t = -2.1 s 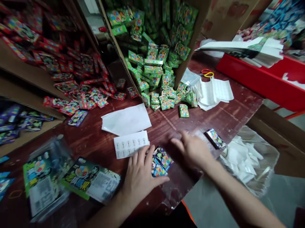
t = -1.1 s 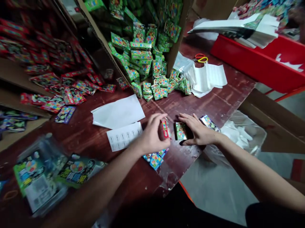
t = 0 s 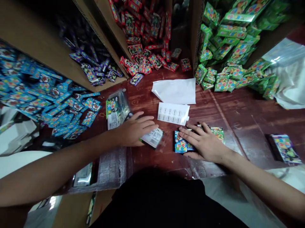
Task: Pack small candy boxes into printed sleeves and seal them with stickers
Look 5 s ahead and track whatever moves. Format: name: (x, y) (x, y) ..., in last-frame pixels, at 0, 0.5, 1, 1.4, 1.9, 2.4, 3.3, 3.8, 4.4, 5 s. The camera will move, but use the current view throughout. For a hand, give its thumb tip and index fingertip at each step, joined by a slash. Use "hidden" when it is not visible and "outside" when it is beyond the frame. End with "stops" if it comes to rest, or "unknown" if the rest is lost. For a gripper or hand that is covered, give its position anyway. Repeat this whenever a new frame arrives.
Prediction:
blue candy box: (180, 143) (177, 144) (179, 151) (179, 150) hidden hidden hidden hidden hidden hidden
purple candy box: (190, 146) (185, 148) (184, 147) (184, 145) (183, 144) (182, 146) hidden hidden hidden hidden
green candy box: (217, 134) (213, 141) (204, 139) (203, 138) hidden hidden hidden (189, 140) (174, 119) hidden
printed plastic sleeve: (147, 134) (154, 142) (159, 141) (159, 141) (159, 141) (162, 142) (165, 140) (166, 140) (163, 139) (148, 144)
left hand: (144, 143)/(158, 129) (162, 157)/(162, 132) (170, 159)/(171, 133) (166, 156)/(170, 134) (166, 156)/(169, 133) (171, 156)/(172, 133) (175, 153)/(176, 130) (174, 154)/(176, 131) (168, 134)/(160, 118) (151, 139)/(150, 128)
right hand: (185, 155)/(177, 134) (180, 157)/(175, 136) (175, 165)/(175, 130) (175, 166)/(173, 128) (189, 154)/(182, 134) (189, 162)/(186, 131) (189, 155)/(183, 133) (194, 152)/(188, 129) (179, 132)/(180, 117) (162, 132)/(159, 125)

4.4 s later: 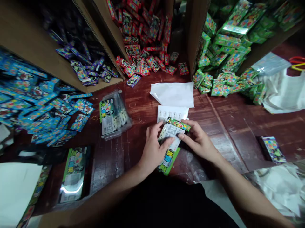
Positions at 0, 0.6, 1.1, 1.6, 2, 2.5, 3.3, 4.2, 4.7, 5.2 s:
printed plastic sleeve: (169, 146) (152, 151) (151, 152) (148, 153) (148, 153) (155, 133) stops
white sticker sheet: (173, 113) (173, 113) (173, 113) (173, 113) (173, 113) (170, 116) (171, 118) (176, 117) (180, 119) (179, 121)
left hand: (171, 139)/(162, 122) (153, 144)/(151, 132) (149, 133)/(151, 130) (153, 133)/(154, 133) (152, 136)/(154, 133) (165, 119)/(167, 106) (164, 102)/(163, 105) (176, 108)/(175, 108) (175, 116)/(176, 115) (172, 117)/(177, 117)
right hand: (183, 137)/(182, 122) (165, 137)/(162, 130) (166, 140)/(165, 134) (163, 135)/(164, 133) (165, 138)/(163, 135) (175, 116)/(175, 107) (184, 106)/(182, 111) (181, 107)/(182, 109) (182, 110)/(184, 112) (193, 113)/(194, 110)

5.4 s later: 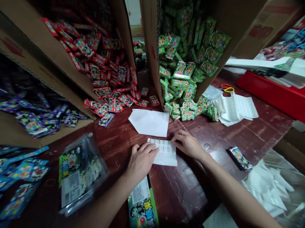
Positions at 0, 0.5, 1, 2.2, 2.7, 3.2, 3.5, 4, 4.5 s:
printed plastic sleeve: (142, 204) (142, 204) (142, 215) (146, 223) outside (122, 191) outside outside outside
white sticker sheet: (163, 152) (164, 151) (155, 154) (165, 154) stops
left hand: (155, 154)/(160, 151) (150, 156)/(160, 153) (131, 185)/(134, 185) (140, 190)/(143, 185) (141, 193)/(141, 188) (97, 215)/(86, 193) (139, 222)/(132, 201) (133, 212)/(133, 205) (134, 213)/(135, 210)
right hand: (173, 142)/(172, 143) (172, 149)/(168, 134) (153, 176)/(148, 154) (143, 188)/(137, 165) (147, 190)/(142, 166) (159, 186)/(174, 154) (154, 204)/(153, 167) (154, 208)/(158, 173) (150, 211)/(156, 170)

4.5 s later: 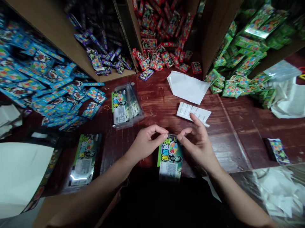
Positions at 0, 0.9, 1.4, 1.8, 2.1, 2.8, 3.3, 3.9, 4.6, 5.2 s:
printed plastic sleeve: (170, 157) (166, 160) (68, 173) (66, 168) (66, 168) (66, 168) (76, 154) (64, 161) stops
printed plastic sleeve: (85, 159) (85, 159) (85, 159) (85, 159) (85, 159) (85, 159) (69, 152) (81, 156) stops
printed plastic sleeve: hidden (126, 106) (126, 106) (127, 111) (145, 128) (146, 146) (144, 146) (142, 142) (136, 136) (121, 128)
blue candy box: hidden hidden hidden hidden hidden hidden hidden (84, 112) (84, 112) (98, 96)
left hand: (167, 135)/(167, 136) (164, 140)/(165, 138) (79, 137)/(86, 135) (92, 125)/(97, 124) (140, 122)/(142, 117) (133, 160)/(134, 141) (80, 169)/(70, 152) (143, 132)/(145, 128) (118, 125)/(106, 115) (101, 97)/(94, 88)
right hand: (181, 138)/(193, 114) (173, 139)/(169, 128) (124, 130)/(119, 110) (137, 130)/(132, 129) (148, 153)/(138, 136) (146, 145)/(154, 139) (153, 140)/(157, 141) (143, 121)/(146, 123) (137, 118)/(143, 118) (115, 74)/(115, 67)

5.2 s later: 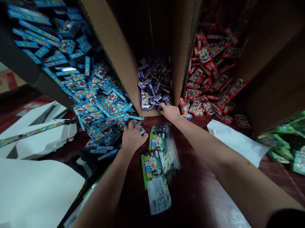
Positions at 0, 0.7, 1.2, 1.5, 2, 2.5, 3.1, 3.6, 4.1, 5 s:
blue candy box: (142, 130) (195, 190) (221, 213) (221, 227) (227, 224) (227, 224) (227, 224) outside outside outside
purple candy box: (161, 108) (216, 188) (246, 224) outside (247, 227) (247, 227) (247, 227) outside outside outside
red candy box: hidden hidden hidden hidden hidden (190, 96) outside outside outside hidden
left hand: (144, 133)/(140, 123) (201, 191)/(187, 163) outside/(224, 189) outside/(221, 203) (233, 174)/(223, 151) (197, 105)/(192, 102) outside outside outside/(240, 221) (163, 201)/(190, 200)
right hand: (160, 113)/(161, 106) (221, 204)/(221, 195) outside/(238, 201) outside/(256, 219) (282, 209)/(294, 214) (295, 162)/outside outside outside outside outside

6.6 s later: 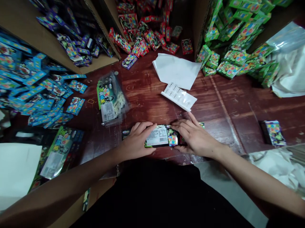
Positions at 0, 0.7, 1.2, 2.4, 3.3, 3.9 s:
printed plastic sleeve: (149, 136) (156, 135) (156, 134) (163, 133) (151, 137) (152, 138)
green candy box: (201, 126) hidden hidden (170, 106) hidden hidden
left hand: (153, 147)/(158, 126) (160, 145)/(167, 125) (162, 145)/(168, 124) (169, 126)/(155, 105) (145, 124)/(146, 117) (150, 114)/(150, 115)
right hand: (176, 146)/(170, 128) (184, 146)/(179, 127) (183, 146)/(177, 127) (180, 120)/(182, 105) (160, 124)/(159, 113) (160, 119)/(160, 118)

